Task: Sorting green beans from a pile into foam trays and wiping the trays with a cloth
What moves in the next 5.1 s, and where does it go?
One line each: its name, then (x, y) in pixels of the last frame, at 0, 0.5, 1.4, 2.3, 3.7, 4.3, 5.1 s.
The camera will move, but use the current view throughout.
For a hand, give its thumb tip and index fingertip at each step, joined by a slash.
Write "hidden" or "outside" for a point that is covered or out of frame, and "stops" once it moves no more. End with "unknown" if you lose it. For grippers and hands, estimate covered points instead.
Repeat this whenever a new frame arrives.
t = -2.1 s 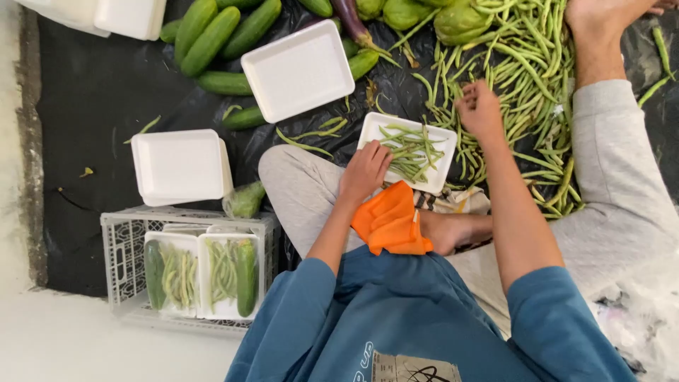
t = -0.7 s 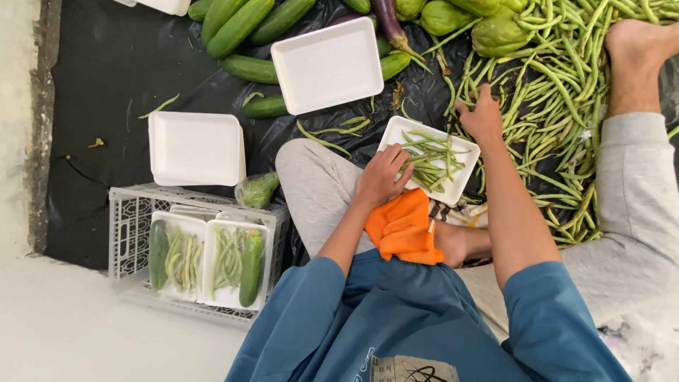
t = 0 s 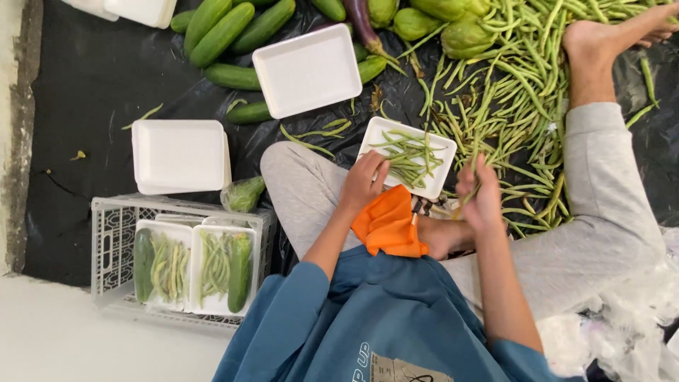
orange cloth: (388, 223) (402, 226) (397, 215) (375, 217) (399, 213) (416, 238) (402, 244)
small bunch of green beans: (471, 185) (446, 216) (423, 215) (459, 229) (450, 223) (455, 223) (494, 162)
left hand: (391, 164)/(385, 170) (389, 240)/(392, 227) (370, 210)/(371, 193) (376, 217)/(364, 194) (401, 215)/(398, 196) (409, 237)/(418, 219) (402, 257)/(405, 247)
right hand: (485, 153)/(473, 171) (449, 198)/(439, 185) (405, 215)/(404, 220) (457, 219)/(438, 225) (436, 220)/(429, 229) (428, 226)/(434, 220) (464, 160)/(481, 158)

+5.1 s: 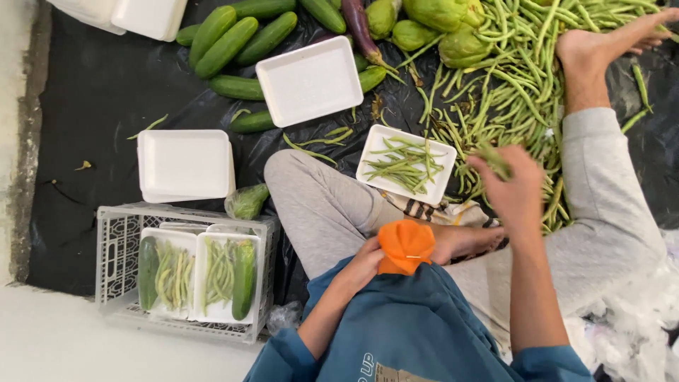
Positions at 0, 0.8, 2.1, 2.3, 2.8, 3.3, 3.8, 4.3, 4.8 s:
orange cloth: (405, 246) (400, 209) (387, 212) (393, 219) (419, 206) (414, 233) (416, 219) (417, 224) (420, 225)
small bunch of green beans: (493, 161) (427, 220) (413, 226) (415, 219) hidden hidden hidden hidden hidden
left hand: (405, 257)/(408, 248) (367, 256)/(372, 242) (395, 246)/(399, 223) (409, 240)/(412, 214) (413, 237)/(416, 208) (395, 210)/(394, 192) (411, 220)/(408, 190) (407, 235)/(413, 216) (417, 240)/(420, 216)
right hand: (464, 160)/(480, 158) (429, 189)/(428, 190) (413, 225)/(402, 226) (417, 227)/(411, 224) (423, 230)/(428, 216) (459, 202)/(436, 196) (432, 236)/(418, 225) (428, 237)/(417, 257) (432, 234)/(418, 250)

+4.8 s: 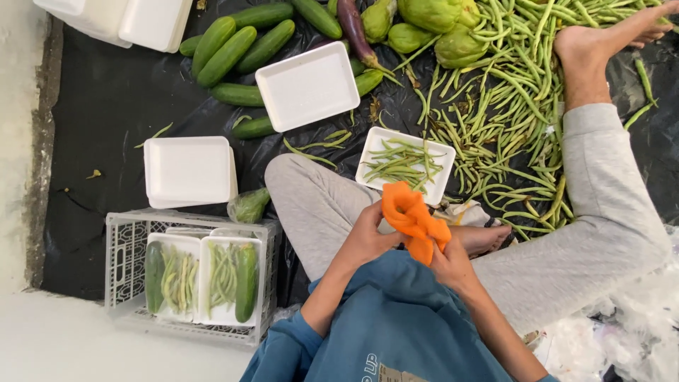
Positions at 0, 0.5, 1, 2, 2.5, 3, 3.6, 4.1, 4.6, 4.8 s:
orange cloth: (413, 220) (403, 221) (406, 220) (417, 219) (426, 219) (416, 207) (396, 195) (404, 223) (396, 242) (390, 234)
small bunch of green beans: hidden hidden hidden hidden (424, 212) (409, 193) (404, 189) (433, 180) (462, 170) (432, 174)
left hand: (410, 234)/(412, 211) (401, 225)/(408, 214) (388, 211)/(408, 205) (404, 216)/(409, 195) (415, 230)/(420, 203) (401, 212)/(413, 212) (404, 211)/(395, 187) (409, 231)/(405, 202) (389, 221)/(384, 204) (367, 216)/(375, 216)
right hand: (426, 228)/(413, 245) (416, 243)/(415, 224) (412, 251)/(396, 245) (425, 242)/(419, 242) (428, 239)/(422, 215) (417, 217)/(419, 210) (407, 211)/(409, 194) (410, 212)/(411, 207) (488, 163)/(485, 163) (452, 170)/(450, 166)

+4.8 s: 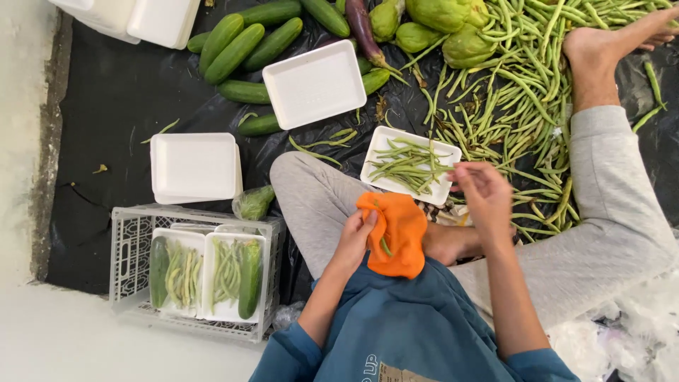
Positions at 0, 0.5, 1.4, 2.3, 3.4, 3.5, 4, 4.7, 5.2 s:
orange cloth: (395, 233) (396, 221) (419, 240) (352, 266) (368, 243) stops
left hand: (373, 214)/(381, 215) (395, 217)/(395, 209) (411, 227)/(423, 234) (364, 219)/(361, 230) (402, 181)/(402, 164) (412, 187)/(405, 183) (479, 209)/(479, 198) (479, 196)/(476, 190) (507, 176)/(508, 167)
right hand: (459, 169)/(457, 165) (417, 221)/(413, 213) (429, 215)/(430, 210) (453, 161)/(456, 155) (427, 196)/(421, 176) (439, 185)/(426, 174) (491, 193)/(479, 181) (498, 178)/(493, 169) (513, 149)/(530, 140)

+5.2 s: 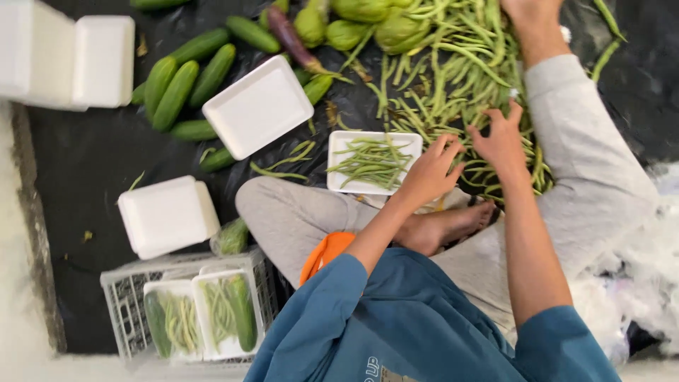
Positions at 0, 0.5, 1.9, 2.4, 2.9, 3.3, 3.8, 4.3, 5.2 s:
scrap of clear white plastic: (513, 93) (517, 95) (407, 196) (383, 209) (382, 205) (382, 206) (387, 202) (384, 197) (380, 199)
left hand: (462, 164)/(462, 154) (482, 147)/(482, 142) (402, 197)/(389, 178) (375, 206)/(375, 196) (376, 210)/(378, 207) (372, 215)/(375, 208) (374, 212)/(377, 206) (376, 217)/(374, 214) (373, 213)/(374, 207)
right hand: (470, 128)/(487, 115) (510, 113)/(504, 111) (405, 205)/(412, 191) (386, 205)/(385, 200) (384, 213)/(385, 203) (384, 214)/(387, 205) (387, 215)/(390, 205) (386, 216)/(387, 208) (382, 214)/(384, 204)

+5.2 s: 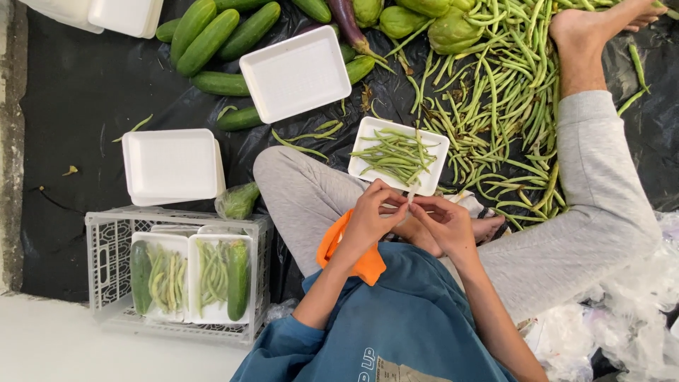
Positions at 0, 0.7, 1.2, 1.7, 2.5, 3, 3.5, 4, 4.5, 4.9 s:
scrap of clear white plastic: (412, 194) (414, 208) (409, 202) (411, 197) (407, 205) (409, 203) (410, 207) (399, 210) (409, 204) (411, 203)
left hand: (407, 206)/(407, 200) (402, 200)/(402, 201) (405, 210)/(402, 209) (404, 205)/(400, 205) (404, 210)/(400, 211) (407, 210)/(402, 210) (403, 212)/(394, 213) (401, 204)/(400, 197) stops
right hand: (410, 209)/(413, 200) (411, 213)/(414, 202) (409, 210)/(412, 204) (411, 210)/(411, 203) (410, 213)/(410, 207) (412, 209)/(415, 205) (420, 208)/(424, 208) (403, 211)/(403, 207) (413, 209)/(419, 194) (418, 212)/(415, 203)

